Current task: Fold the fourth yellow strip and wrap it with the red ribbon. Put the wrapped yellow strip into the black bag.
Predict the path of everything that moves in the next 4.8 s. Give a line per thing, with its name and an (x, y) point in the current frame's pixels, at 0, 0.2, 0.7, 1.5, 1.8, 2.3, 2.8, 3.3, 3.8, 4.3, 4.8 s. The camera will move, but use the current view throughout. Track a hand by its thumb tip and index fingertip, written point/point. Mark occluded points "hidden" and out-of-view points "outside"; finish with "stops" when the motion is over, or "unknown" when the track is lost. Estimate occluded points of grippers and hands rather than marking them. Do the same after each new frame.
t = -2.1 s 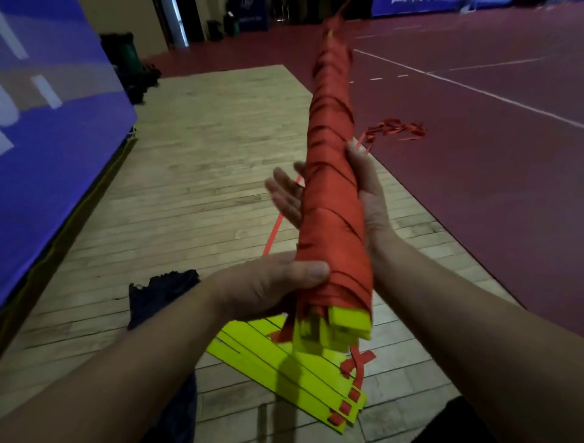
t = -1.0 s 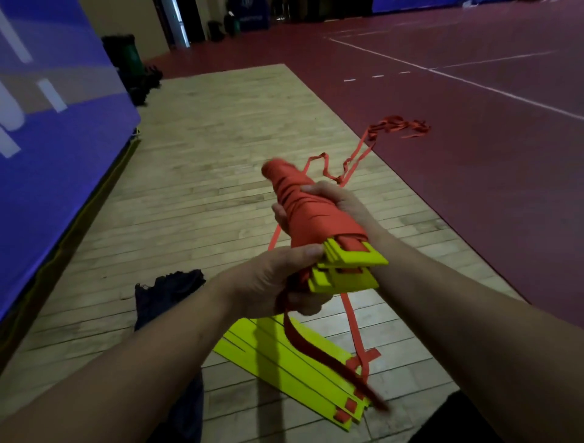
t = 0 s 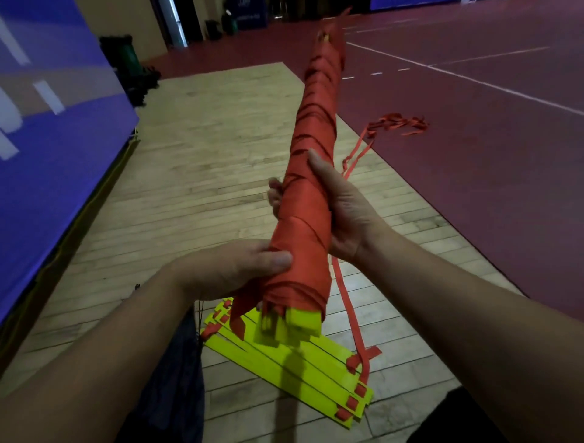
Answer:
yellow strip bundle wrapped in red ribbon: (308, 174) (311, 183) (325, 160) (314, 186) (318, 176) (331, 176) (284, 179) (229, 213) (172, 282) (117, 361) (122, 370)
black bag: hidden hidden hidden hidden hidden hidden hidden hidden (57, 436) outside outside
left hand: (295, 274)/(302, 275) (288, 269)/(284, 289) (286, 226)/(278, 221) (305, 302)/(318, 282) (294, 268)/(301, 261) (310, 254)/(309, 247) (284, 238)/(290, 234) (255, 267)/(231, 253) (104, 310)/(103, 320) (92, 436)/(86, 440) (79, 410)/(81, 411)
right hand: (302, 155)/(274, 180) (289, 173)/(286, 190) (290, 184)/(311, 195) (300, 159)/(292, 178) (296, 171)/(301, 179) (299, 167)/(325, 175) (328, 152)/(311, 176) (235, 207)/(237, 246) (172, 276)/(184, 304) (118, 352)/(141, 372) (109, 364)/(144, 383)

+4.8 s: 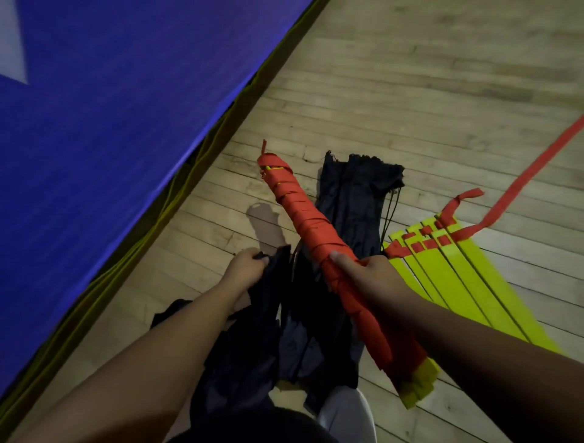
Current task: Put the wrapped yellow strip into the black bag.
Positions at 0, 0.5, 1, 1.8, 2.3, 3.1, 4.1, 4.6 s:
yellow strip bundle wrapped in red ribbon: (333, 260) (463, 185) hidden hidden hidden hidden hidden hidden
black bag: (242, 338) (323, 267) hidden hidden hidden hidden hidden hidden
left hand: (267, 260)/(266, 260) (345, 115)/(353, 115) outside unknown
right hand: (329, 249)/(345, 286) (479, 172)/(465, 254) unknown

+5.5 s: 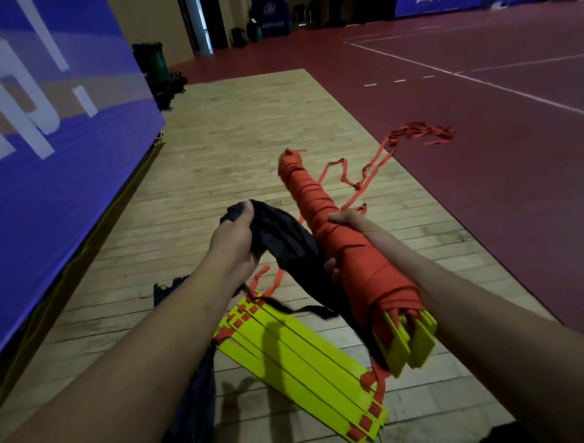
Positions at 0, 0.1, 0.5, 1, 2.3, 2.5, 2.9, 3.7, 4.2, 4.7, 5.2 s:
yellow strip bundle wrapped in red ribbon: (336, 236) (330, 234) (358, 214) (339, 231) (354, 233) (346, 235) (325, 247) (274, 254) (268, 270) (270, 266) (298, 294)
black bag: (306, 265) (309, 287) (305, 295) (285, 310) (303, 299) (306, 293) (291, 325) (183, 235) (162, 241) (172, 243) (271, 238)
left hand: (252, 202)/(261, 207) (260, 192)/(280, 223) (306, 292)/(304, 259) (306, 221)/(309, 233) (286, 263)/(276, 257) (277, 258)/(271, 260) (270, 271)/(272, 274) (117, 151)/(130, 145) (156, 152)/(155, 161) (218, 185)/(224, 201) (269, 222)/(287, 234)
right hand: (327, 220)/(317, 240) (323, 216)/(302, 230) (342, 195)/(344, 210) (319, 212)/(305, 223) (333, 217)/(337, 229) (327, 223)/(331, 234) (305, 237)/(309, 246) (276, 277)/(284, 278) (268, 289)/(278, 292) (263, 270)/(264, 288) (264, 265)/(263, 275)

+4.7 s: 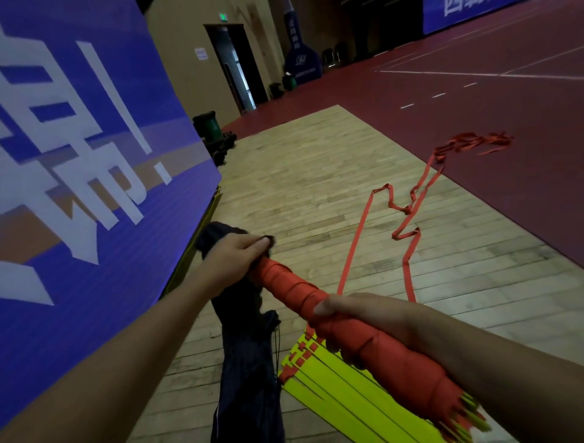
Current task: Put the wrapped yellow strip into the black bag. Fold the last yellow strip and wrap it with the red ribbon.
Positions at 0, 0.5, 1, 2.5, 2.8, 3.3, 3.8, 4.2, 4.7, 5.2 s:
yellow strip bundle wrapped in red ribbon: (319, 309) (349, 333) (312, 359) hidden hidden hidden hidden hidden hidden hidden
black bag: (237, 292) (318, 282) (340, 369) (296, 374) (279, 360) (264, 355) (263, 410) (269, 386) stops
yellow strips with loose red ribbon: (360, 402) (360, 402) (360, 402) (360, 402) (360, 402) (360, 402) (360, 402) (351, 402) (358, 404) (368, 333)
left hand: (270, 239)/(276, 251) (314, 268)/(332, 278) (299, 257)/(312, 262) (257, 265)/(264, 273) (236, 312)/(238, 297) (255, 333)/(253, 333) (257, 390)/(251, 379) (315, 385)/(303, 382) (319, 408)/(323, 405) (321, 317)/(325, 310)
right hand: (313, 312)/(316, 330) (315, 306)/(315, 316) (326, 326)/(324, 339) (264, 315)/(275, 281) (245, 294)/(255, 287) (227, 300)/(249, 281) (256, 397)/(262, 405) (359, 375)/(372, 366) (380, 388)/(380, 387) (383, 310)/(397, 314)

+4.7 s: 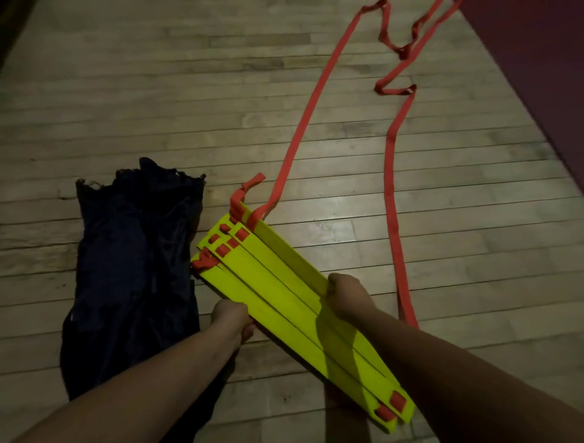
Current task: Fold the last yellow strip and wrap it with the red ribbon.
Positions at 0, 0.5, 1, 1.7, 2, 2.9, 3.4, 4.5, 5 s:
yellow strips with loose red ribbon: (297, 311) (348, 241) (527, 94) (507, 143) (554, 116) (422, 227) (306, 201) (493, 280) (430, 261)
left hand: (241, 312)/(248, 310) (272, 205)/(285, 195) unknown
right hand: (329, 294)/(329, 292) (410, 214)/(432, 226) outside unknown

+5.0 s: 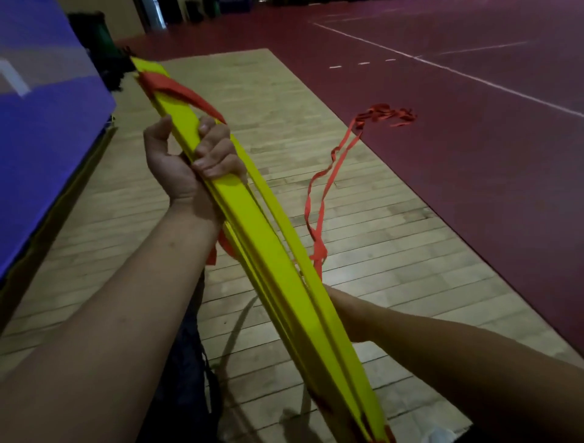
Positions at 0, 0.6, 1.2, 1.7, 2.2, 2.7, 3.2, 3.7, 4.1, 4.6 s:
yellow strips with loose red ribbon: (287, 265) (284, 268) (318, 222) (319, 247) (313, 244) (295, 244) (292, 245) (297, 246) (327, 249) (364, 244)

